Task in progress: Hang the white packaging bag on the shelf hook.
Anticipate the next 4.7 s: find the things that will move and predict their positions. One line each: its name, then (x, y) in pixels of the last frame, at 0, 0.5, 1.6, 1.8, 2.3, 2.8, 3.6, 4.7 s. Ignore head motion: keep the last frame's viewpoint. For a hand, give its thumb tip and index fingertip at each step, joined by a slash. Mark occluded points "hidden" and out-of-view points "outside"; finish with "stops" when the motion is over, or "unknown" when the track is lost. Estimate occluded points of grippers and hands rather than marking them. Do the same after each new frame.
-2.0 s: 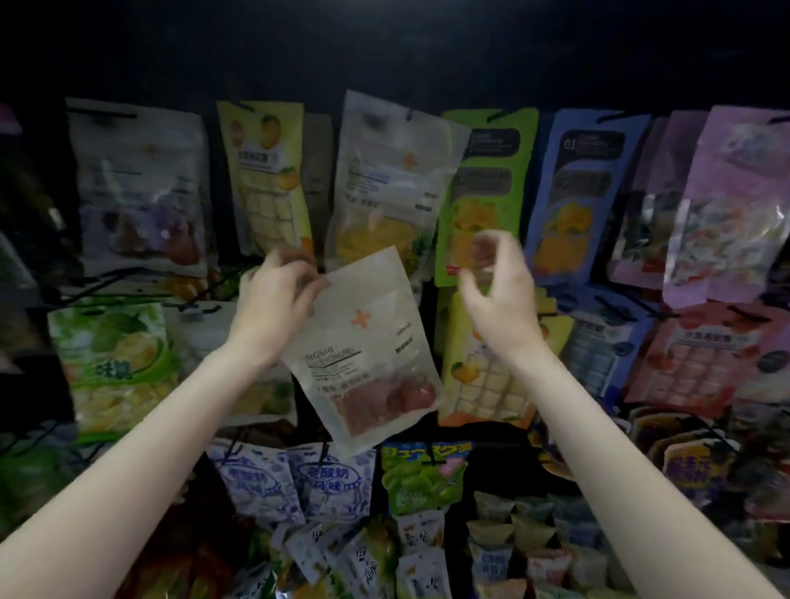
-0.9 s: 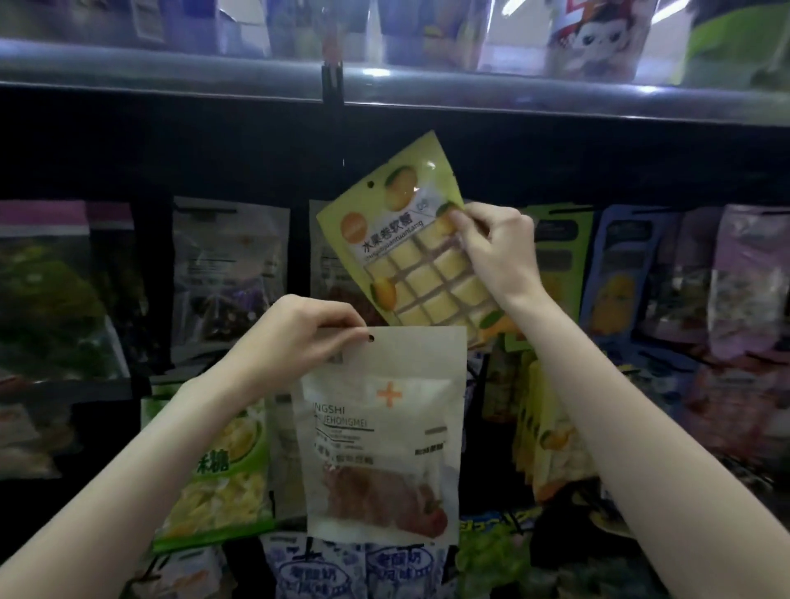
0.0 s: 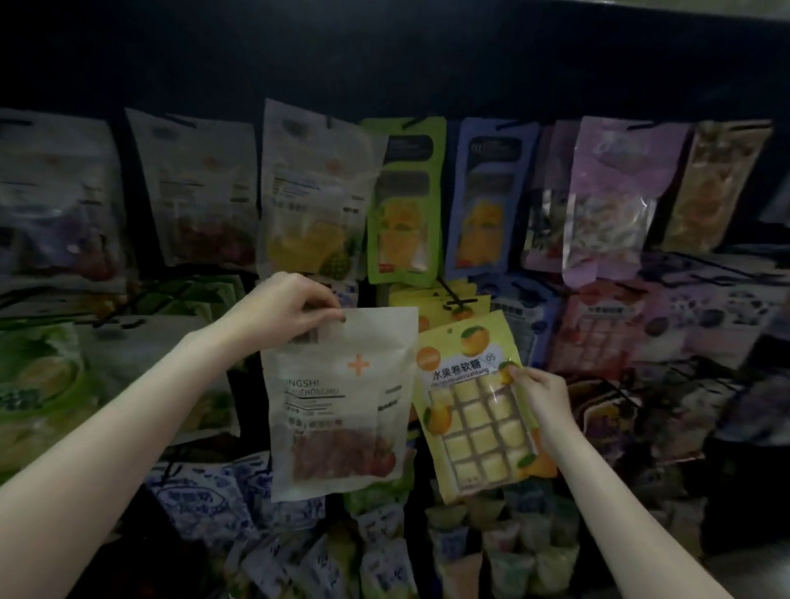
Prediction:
white bag of red dried plums: (342, 401) (345, 403) (357, 397) (349, 370) (232, 293) (162, 219) (175, 216) (181, 199)
yellow mango candy bag: (479, 405) (460, 375) (441, 359) stops
white bag of dried pineapple: (185, 383) (185, 383) (185, 383) (185, 383) (185, 383) (185, 383) (185, 383) (188, 400)
left hand: (344, 311)/(345, 311) (351, 321)/(350, 321) (358, 314)/(358, 317) (336, 288)/(336, 292) (130, 231)/(90, 153) (56, 180)/(0, 95) (132, 279)/(89, 209) (72, 343)/(89, 303)
right hand: (507, 367)/(497, 379) (495, 343)/(483, 354) (495, 308)/(502, 292) (394, 298)/(418, 254) (218, 233)/(258, 155) (137, 160)/(170, 108) (155, 289)/(185, 224) (170, 343)/(161, 348)

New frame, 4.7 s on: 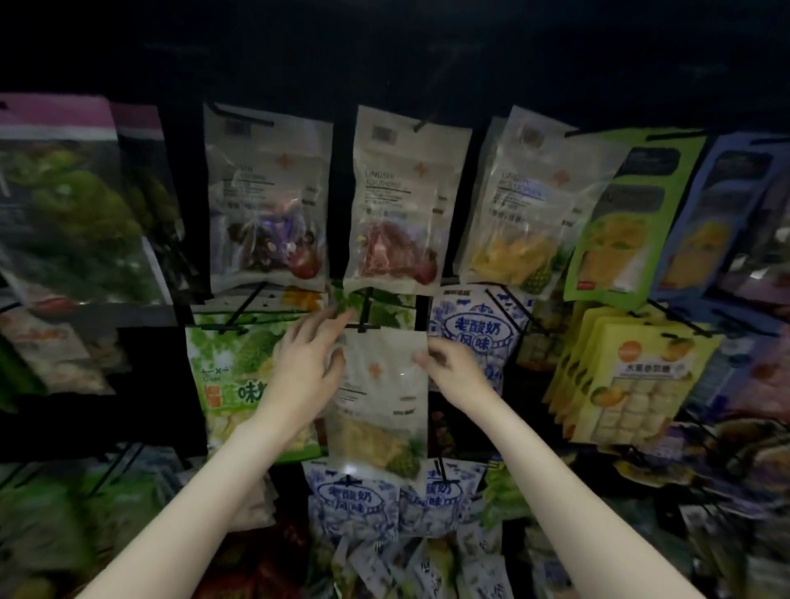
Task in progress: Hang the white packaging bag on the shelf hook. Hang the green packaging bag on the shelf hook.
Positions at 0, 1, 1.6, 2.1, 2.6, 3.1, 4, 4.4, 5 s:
white bag of dried pineapple: (378, 403) (524, 344) (581, 234) (595, 242) (590, 236) (593, 244) (551, 210) stops
left hand: (341, 345)/(350, 306) (521, 308)/(496, 236) (587, 215)/(563, 137) (622, 212)/(573, 138) (633, 177)/(650, 112) (659, 169)/(649, 116) (432, 345)/(428, 322) (357, 367)/(375, 315) (232, 371)/(184, 342)
right hand: (411, 351)/(400, 354) (616, 259)/(615, 241) (646, 188)/(681, 126) (658, 172)/(681, 114) (659, 172)/(694, 110) (656, 183)/(698, 121) (525, 322)/(514, 298) (392, 330)/(406, 312) (405, 349)/(411, 336)

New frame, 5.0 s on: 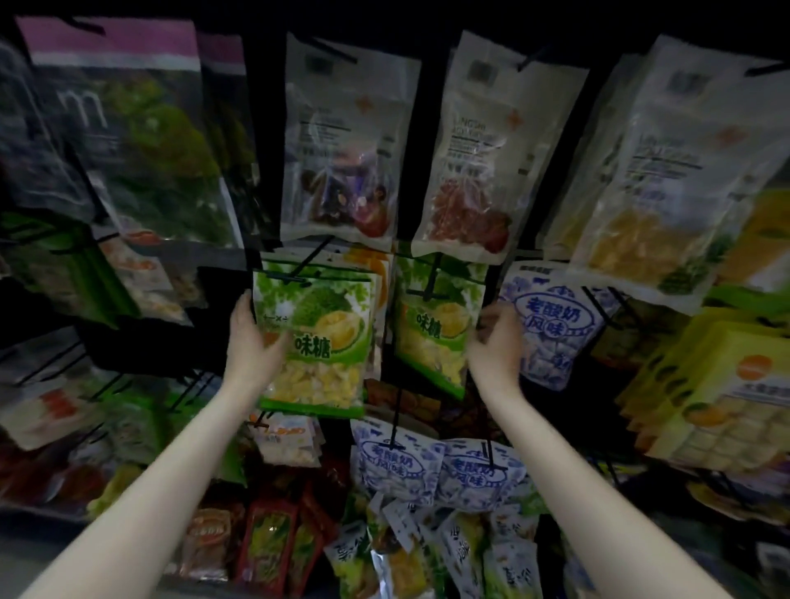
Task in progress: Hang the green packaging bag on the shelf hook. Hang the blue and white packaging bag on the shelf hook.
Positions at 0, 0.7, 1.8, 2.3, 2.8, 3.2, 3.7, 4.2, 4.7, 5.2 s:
green durian candy bag: (314, 342) (350, 426) (433, 354) (434, 332) (428, 331) (434, 330) hidden hidden hidden hidden
green durian candy bag: hidden (319, 319) (319, 319) (319, 319) (321, 333) (300, 377) (437, 365) (430, 362) (428, 332) (428, 332)
left hand: (292, 323)/(250, 289) (326, 369)/(327, 381) (419, 349)/(428, 302) (351, 331)/(359, 290) (282, 296)/(285, 301) (265, 326)/(271, 328) (403, 343)/(407, 306) (426, 353)/(432, 306) (455, 396)/(456, 342) (470, 459)/(479, 419)
right hand: (469, 325)/(478, 312) (393, 365)/(402, 381) (462, 298)/(458, 316) (476, 289)/(484, 278) (392, 349)/(413, 325) (361, 352)/(355, 346) (469, 320)/(469, 347) (463, 316)/(468, 334) (558, 438)/(550, 431) (516, 476)/(517, 435)

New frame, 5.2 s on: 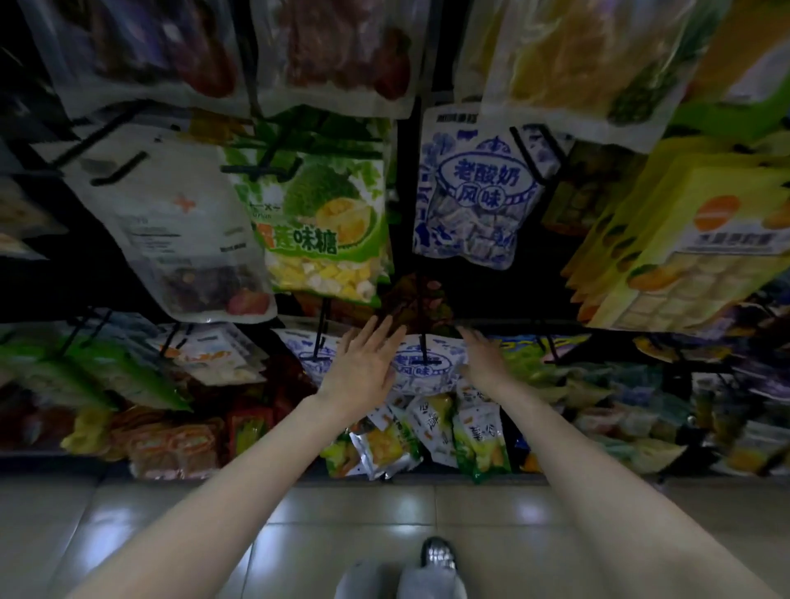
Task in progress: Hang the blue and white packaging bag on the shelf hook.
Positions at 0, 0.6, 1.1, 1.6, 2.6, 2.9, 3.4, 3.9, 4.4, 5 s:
blue and white yogurt candy bag: (426, 366) (493, 413) (544, 306) (543, 253) (538, 255) (511, 224) (511, 224) (511, 224) (511, 224) hidden
blue and white yogurt candy bag: (311, 352) (311, 352) (311, 352) (311, 352) (311, 352) (320, 354) (336, 358) (341, 405) (485, 342) (527, 252)
left hand: (393, 361)/(403, 316) (456, 356)/(455, 321) (536, 193)/(522, 215) (527, 168)/(522, 153) (465, 185)/(473, 138) (390, 327)/(409, 281) (311, 412)/(322, 366) (277, 410)/(282, 370) (449, 282)/(442, 289) (538, 158)/(536, 156)
right hand: (456, 364)/(458, 323) (514, 341)/(502, 351) (618, 198)/(613, 186) (613, 176)/(604, 162) (608, 156)/(604, 143) (582, 236)/(596, 206) (360, 362)/(352, 327) (353, 389)/(352, 403) (537, 282)/(542, 246) (604, 239)/(592, 184)

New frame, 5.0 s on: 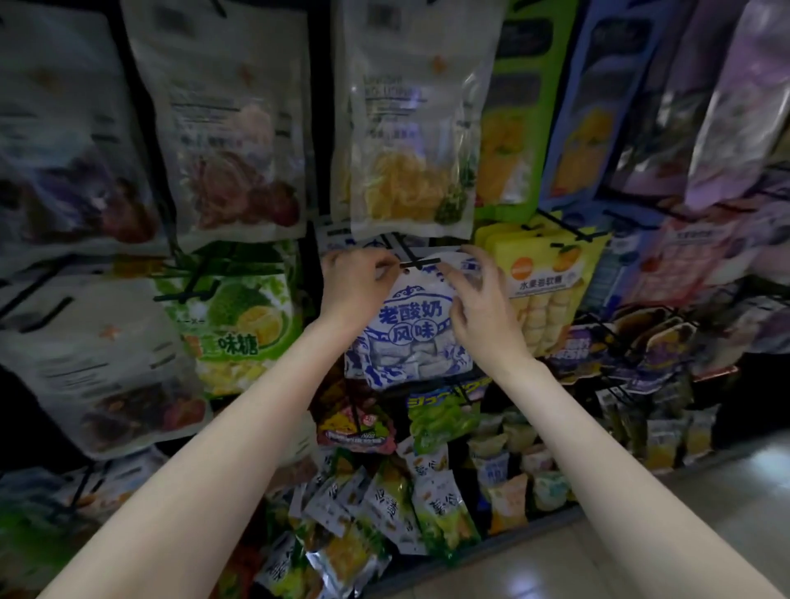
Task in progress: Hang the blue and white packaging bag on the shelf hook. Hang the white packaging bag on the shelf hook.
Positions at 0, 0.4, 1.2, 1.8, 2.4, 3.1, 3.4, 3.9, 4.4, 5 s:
blue and white yogurt candy bag: (413, 319) (410, 336) (387, 309) (396, 310) stops
white bag of red dried plums: (212, 455) (212, 455) (212, 455) (212, 455) (243, 446) (277, 475) (254, 372) (239, 256) (233, 105) (230, 137)
left hand: (396, 255)/(397, 253) (381, 256)/(385, 247) (340, 326)/(353, 279) (293, 481)/(299, 440) (238, 517)/(241, 457) (250, 414)/(252, 424) (228, 280)/(237, 286) (151, 81)/(168, 82) outside (198, 26)/outside
right hand: (456, 299)/(436, 265) (448, 296)/(432, 258) (434, 305)/(420, 259) (349, 427)/(331, 399) (292, 447)/(288, 450) (318, 385)/(326, 394) (329, 292)/(347, 250) (278, 187)/(260, 103) (272, 14)/outside (274, 42)/outside

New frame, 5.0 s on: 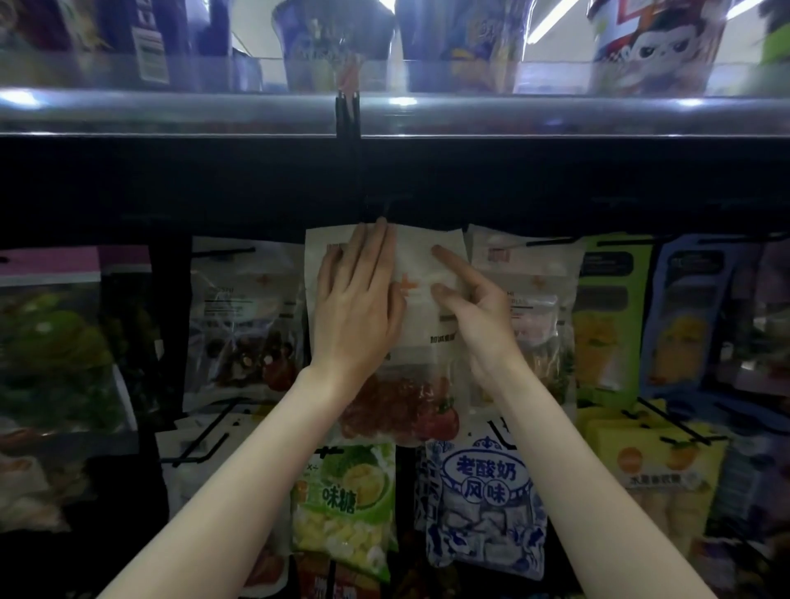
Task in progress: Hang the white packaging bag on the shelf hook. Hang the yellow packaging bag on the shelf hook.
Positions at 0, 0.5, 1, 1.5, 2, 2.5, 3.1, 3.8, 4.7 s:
blue and white yogurt candy bag: (484, 497) (484, 497) (484, 497) (484, 497) (484, 497) (484, 497) (484, 497) (464, 475) (544, 504)
white bag of red dried plums: (389, 336) (372, 311) (391, 318) stops
blue blueberry candy bag: (745, 463) (745, 463) (745, 463) (745, 463) (740, 451) outside outside outside outside
left hand: (391, 279)/(383, 230) (397, 336)/(397, 285) (637, 477)/(654, 432) (749, 499)/(746, 454) (736, 525)/(723, 473) (718, 522)/(706, 477) (689, 551)/(669, 499) (534, 533)/(546, 491) (544, 427)/(513, 342)
right hand: (434, 285)/(435, 247) (484, 337)/(487, 293) outside outside (774, 446)/(775, 424) outside (788, 555)/(762, 541) (629, 539)/(604, 510) (543, 385)/(536, 351)

